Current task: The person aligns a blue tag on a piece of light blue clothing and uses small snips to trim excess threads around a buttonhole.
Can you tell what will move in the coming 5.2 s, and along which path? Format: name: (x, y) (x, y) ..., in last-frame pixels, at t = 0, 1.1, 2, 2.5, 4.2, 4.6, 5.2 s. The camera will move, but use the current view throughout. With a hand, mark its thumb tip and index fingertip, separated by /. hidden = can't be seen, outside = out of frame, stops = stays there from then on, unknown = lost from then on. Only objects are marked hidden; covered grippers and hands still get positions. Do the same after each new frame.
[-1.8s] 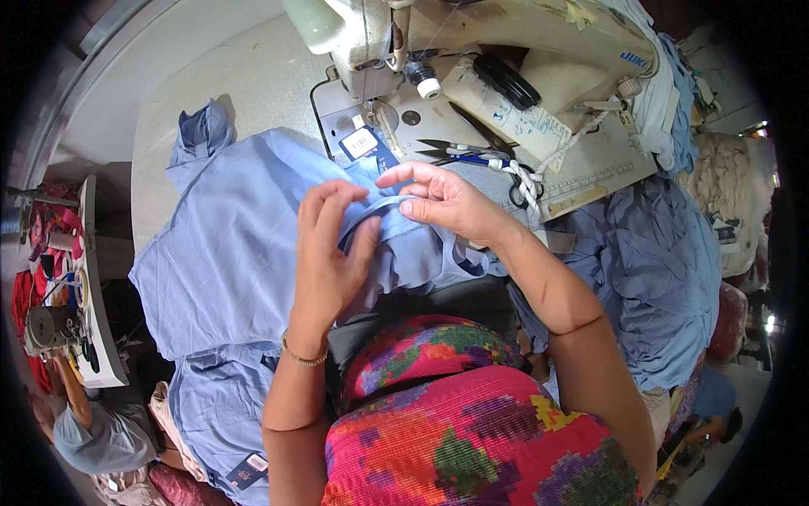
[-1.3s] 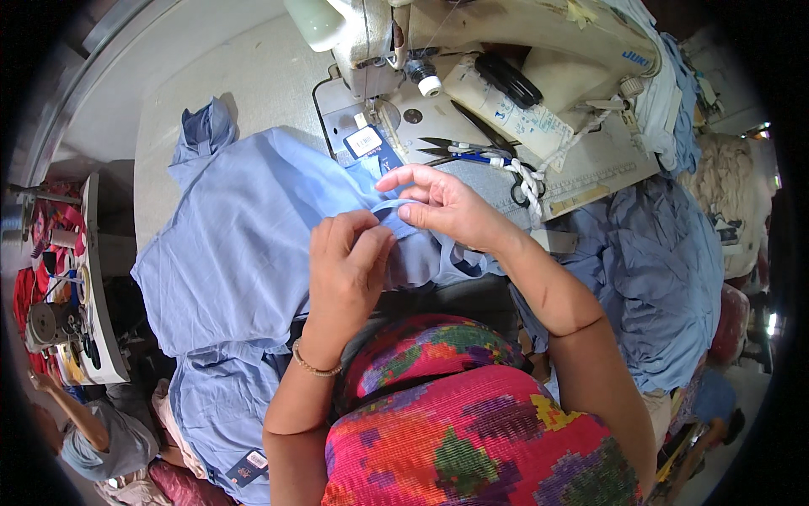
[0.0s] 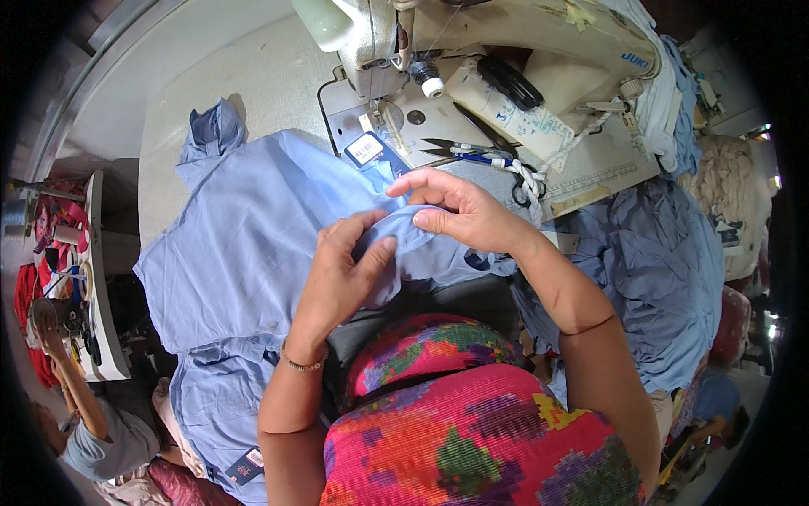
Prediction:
left hand: (386, 239)/(379, 230) (410, 287)/(398, 270) (378, 256)/(374, 256) (391, 264)/(393, 262) (368, 245)/(368, 233) (407, 253)/(401, 253) (364, 232)/(366, 245)
right hand: (415, 224)/(390, 195) (428, 262)/(428, 264) (425, 268)/(430, 273) (425, 273)/(430, 274) (441, 275)/(449, 280) (441, 281)/(446, 291) (441, 280)/(447, 287)

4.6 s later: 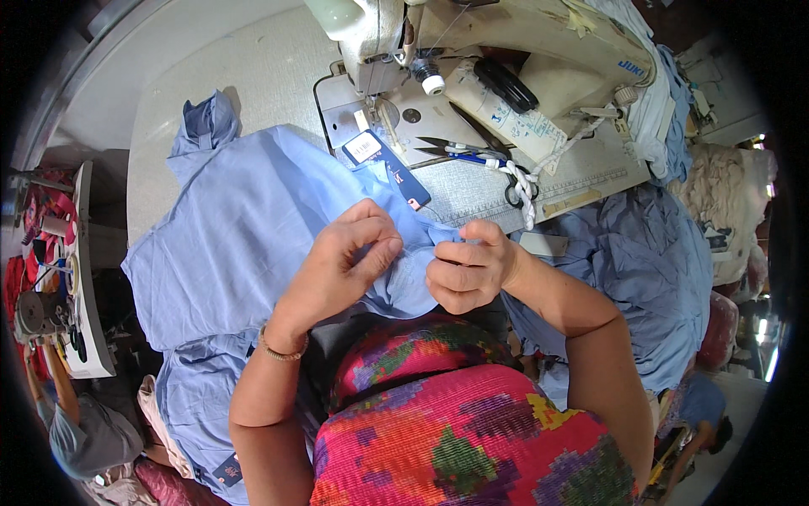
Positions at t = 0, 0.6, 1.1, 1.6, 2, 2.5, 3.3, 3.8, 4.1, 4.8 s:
blue-handled thread snips: (463, 152) (463, 152) (463, 152) (463, 152) (464, 153) (449, 258) (445, 242) (471, 161) stops
left hand: (399, 250)/(393, 250) (357, 228)/(359, 241) (410, 263)/(410, 247) (389, 235)/(402, 243) (387, 232)/(399, 236) (390, 237)/(400, 240) (395, 245)/(397, 241) (381, 235)/(393, 236) (365, 227)/(380, 224) (346, 255)/(356, 259)
right hand: (433, 279)/(439, 290) (433, 279)/(439, 285) (428, 286)/(434, 289) (433, 270)/(432, 272) (469, 167)/(458, 151) (436, 264)/(429, 240) (424, 253)/(440, 238) (459, 174)/(451, 155) (437, 259)/(405, 212) (426, 234)/(405, 216)

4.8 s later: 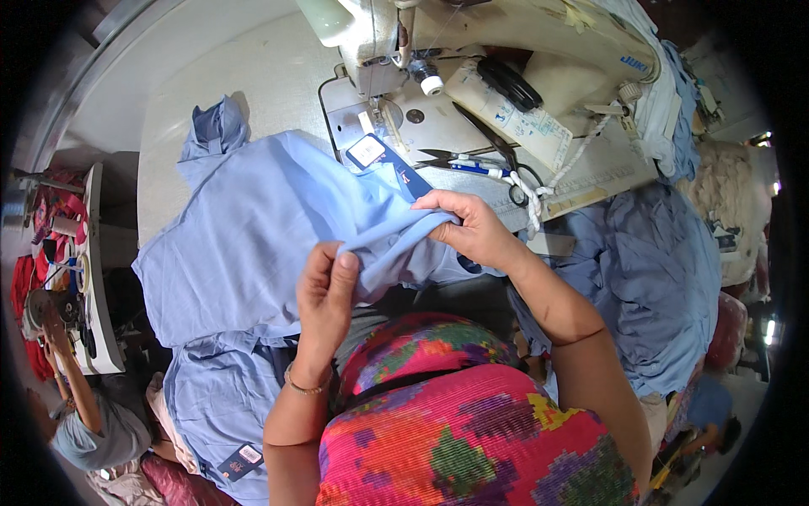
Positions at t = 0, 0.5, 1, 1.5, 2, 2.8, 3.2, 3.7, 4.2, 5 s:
light blue shirt with hang tag: (293, 233) (279, 218) (289, 223) (283, 226) stops
left hand: (349, 254)/(359, 258) (265, 128)/(256, 129) (327, 169)/(321, 160) (367, 230)/(361, 204) (361, 237)/(363, 224) (361, 233)/(366, 212) (379, 196)/(364, 194) (372, 187)/(355, 187) (391, 226)/(385, 230) (385, 225)/(376, 222)
right hand: (429, 234)/(408, 216) (408, 184)/(350, 154) (361, 170)/(358, 155) (364, 174)/(367, 180) (368, 175)/(369, 179) (372, 179)/(372, 185) (376, 209)/(368, 172) (397, 200)/(371, 168) (394, 197)/(380, 166) (394, 219)/(381, 180)

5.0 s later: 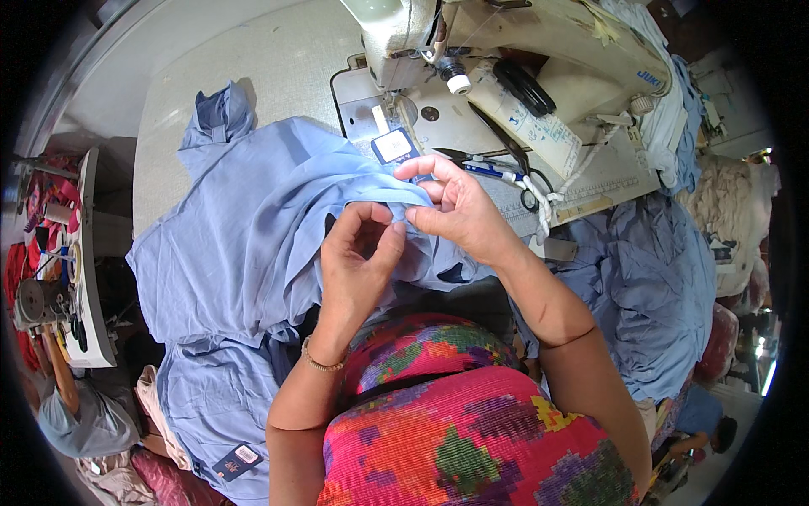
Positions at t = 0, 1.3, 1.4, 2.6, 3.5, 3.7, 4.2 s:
left hand: (398, 225)/(388, 220) (389, 232)/(388, 227) (388, 232)/(387, 227) (379, 228)/(376, 219) (389, 234)/(384, 226) (400, 241)/(391, 232) (397, 239)/(395, 239)
right hand: (409, 219)/(397, 178) (410, 223)/(400, 186) stops

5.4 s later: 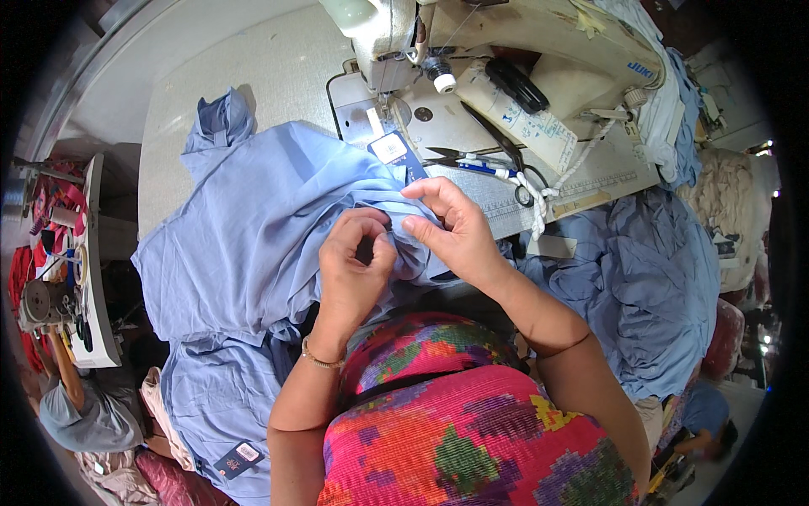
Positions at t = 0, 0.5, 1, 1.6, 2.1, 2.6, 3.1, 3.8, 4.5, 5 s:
left hand: (384, 237)/(384, 237) (378, 234)/(381, 238) (396, 238)/(393, 221) (391, 246)/(391, 247) (382, 241)/(384, 241) (400, 240)/(398, 227) (389, 241)/(388, 232) (372, 234)/(375, 231) (359, 267)/(363, 215) (333, 260)/(337, 198)
right hand: (406, 223)/(405, 196) (408, 219)/(404, 188) (410, 218)/(404, 185) (404, 223)/(394, 193) (415, 213)/(404, 186) (414, 217)/(402, 189) (418, 217)/(405, 190) (425, 211)/(408, 200) (424, 219)/(407, 199) (437, 216)/(409, 210)

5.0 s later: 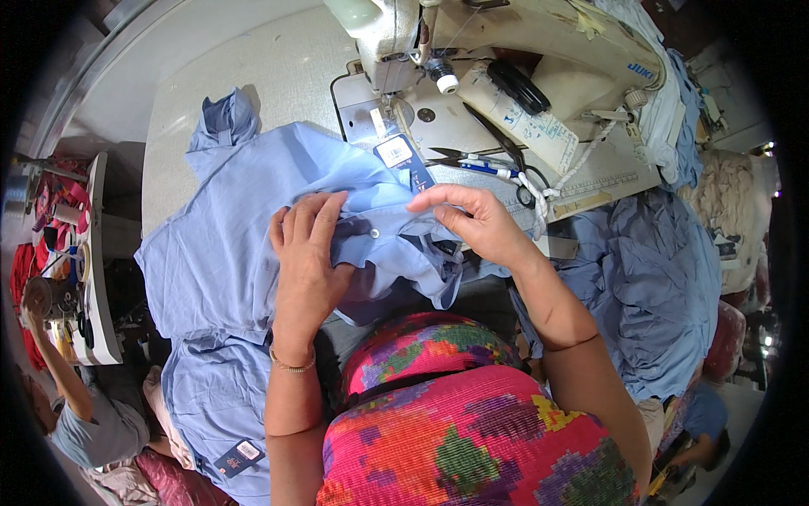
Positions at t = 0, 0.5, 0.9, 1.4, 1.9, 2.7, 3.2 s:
left hand: (336, 260)/(340, 197) (331, 237)/(338, 215) (332, 232)/(342, 213) (403, 254)/(392, 248) (398, 239)/(398, 227) (347, 233)/(342, 224) (301, 213)/(302, 219)
right hand: (439, 215)/(411, 210) (439, 217)/(413, 195) (401, 235)/(384, 200) (405, 218)/(392, 199) (406, 215)/(399, 197) (410, 215)/(406, 195) (416, 242)/(396, 221)

